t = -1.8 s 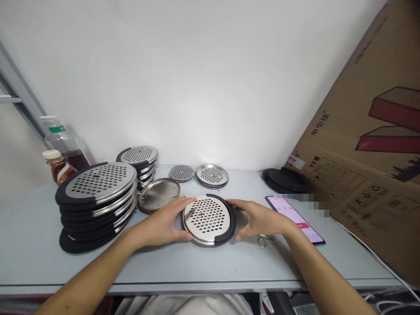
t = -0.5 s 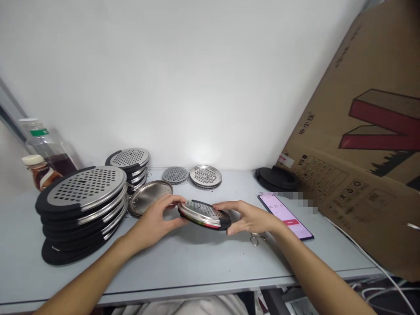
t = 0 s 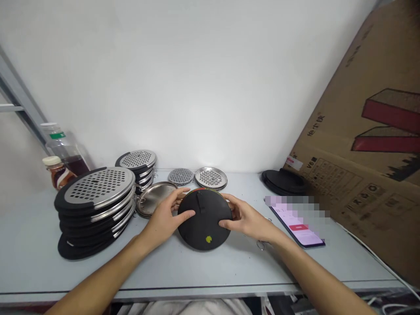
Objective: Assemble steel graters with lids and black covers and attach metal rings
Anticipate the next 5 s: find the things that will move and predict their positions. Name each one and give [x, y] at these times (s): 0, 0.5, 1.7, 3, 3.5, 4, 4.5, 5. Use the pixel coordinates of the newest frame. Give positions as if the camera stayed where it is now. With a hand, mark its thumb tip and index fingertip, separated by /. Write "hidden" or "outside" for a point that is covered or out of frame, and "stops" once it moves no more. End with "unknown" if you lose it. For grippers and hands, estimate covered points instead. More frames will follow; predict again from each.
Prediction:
round steel grater with black cover: [204, 220] [205, 232] stops
small metal snap hook: hidden hidden [260, 218] [200, 206] [203, 210] [206, 202] [202, 209] [200, 209]
small metal ring: hidden hidden [250, 229] [194, 205] [199, 209] [199, 201] [197, 207] [196, 210]
left hand: [194, 210]/[191, 191] [196, 214]/[194, 201] [251, 229]/[249, 229] [196, 212]/[200, 201] [197, 208]/[202, 210] [197, 203]/[199, 196] [199, 203]/[202, 202] [198, 208]/[201, 207]
right hand: [219, 224]/[212, 197] [220, 218]/[223, 222] [267, 225]/[255, 223] [204, 208]/[203, 206] [204, 214]/[199, 212] [211, 204]/[208, 205] [208, 213]/[202, 212] [206, 214]/[202, 216]

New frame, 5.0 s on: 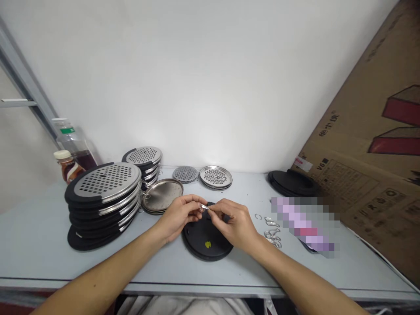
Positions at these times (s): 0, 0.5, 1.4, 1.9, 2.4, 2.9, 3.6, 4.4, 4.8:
left hand: [204, 206]/[207, 205] [206, 202]/[208, 199] [212, 213]/[213, 203] [207, 209]/[212, 202] [208, 211]/[209, 208] [206, 209]/[207, 209] [208, 209]/[209, 210] [203, 208]/[210, 209] [206, 206]/[212, 206]
right hand: [211, 212]/[207, 214] [213, 211]/[208, 213] [217, 211]/[210, 209] [216, 210]/[210, 207] [217, 215]/[209, 210] [217, 215]/[206, 211] [214, 214]/[211, 208] [209, 214]/[211, 227] [210, 212]/[209, 224]

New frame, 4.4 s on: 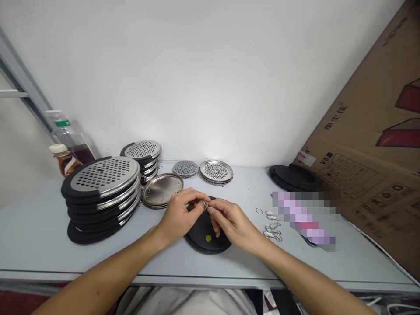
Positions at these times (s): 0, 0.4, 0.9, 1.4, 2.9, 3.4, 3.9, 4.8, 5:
small metal snap hook: [207, 205] [207, 203] [208, 206] [208, 207] [209, 200] [211, 194] [221, 198] [212, 193] [212, 193]
small metal ring: [205, 204] [205, 202] [206, 204] [206, 205] [205, 199] [207, 194] [214, 201] [208, 192] [208, 192]
left hand: [203, 202]/[210, 203] [206, 201]/[212, 201] [206, 204]/[210, 203] [206, 207]/[207, 208] [203, 197]/[203, 196] [205, 197]/[207, 195] [214, 200]/[218, 199] [208, 192]/[210, 193] [207, 191]/[209, 193]
right hand: [209, 208]/[212, 222] [210, 206]/[210, 218] [212, 207]/[215, 222] [212, 208]/[218, 223] [211, 204]/[214, 216] [213, 200]/[215, 211] [212, 212]/[211, 188] [216, 195]/[214, 192] [214, 195]/[213, 192]

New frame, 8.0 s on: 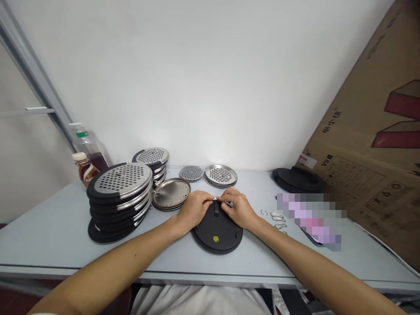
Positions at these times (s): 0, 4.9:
shallow round steel tray: [171, 192] [209, 203]
left hand: [211, 201]/[216, 202] [217, 221]/[224, 222]

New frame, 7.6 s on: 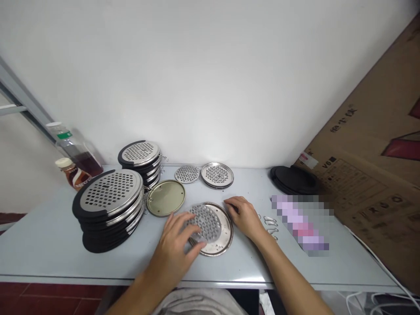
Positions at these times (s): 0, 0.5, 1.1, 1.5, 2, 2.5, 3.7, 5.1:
perforated steel lid with rim: [217, 174] [217, 174] [217, 174] [217, 174] [217, 174] [215, 174] [213, 219] [205, 224]
left hand: [199, 237]/[199, 230] [204, 245]/[207, 238] [202, 243]/[203, 236] [202, 244]/[203, 236] [196, 249]/[197, 224] [192, 246]/[191, 221] [193, 247]/[186, 215] [195, 245]/[196, 219]
right hand: [229, 205]/[222, 203] [226, 207]/[219, 207] [224, 210]/[218, 208] [224, 210]/[218, 208] [228, 192]/[223, 190] [225, 186]/[222, 187] [228, 209]/[226, 203] [224, 215]/[215, 206]

